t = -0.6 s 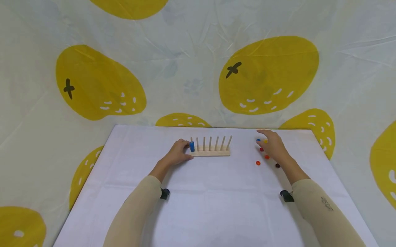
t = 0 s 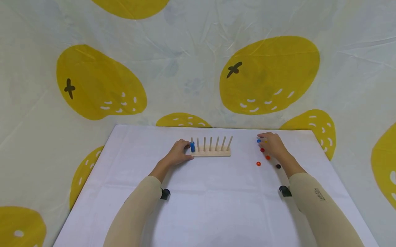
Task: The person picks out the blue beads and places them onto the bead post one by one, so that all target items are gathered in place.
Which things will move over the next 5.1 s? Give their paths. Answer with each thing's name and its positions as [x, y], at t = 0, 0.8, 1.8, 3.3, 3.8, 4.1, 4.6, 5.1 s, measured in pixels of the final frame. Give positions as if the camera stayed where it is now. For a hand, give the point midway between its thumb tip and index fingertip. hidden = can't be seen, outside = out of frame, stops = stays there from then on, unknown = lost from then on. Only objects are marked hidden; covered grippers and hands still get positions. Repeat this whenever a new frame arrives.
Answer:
blue bead: [259, 141] [259, 142] [254, 137] [207, 133] [194, 134] [192, 135] [192, 137] [193, 141]
right hand: [263, 140] [263, 143] [258, 140] [210, 134] [197, 135] [195, 137] stops

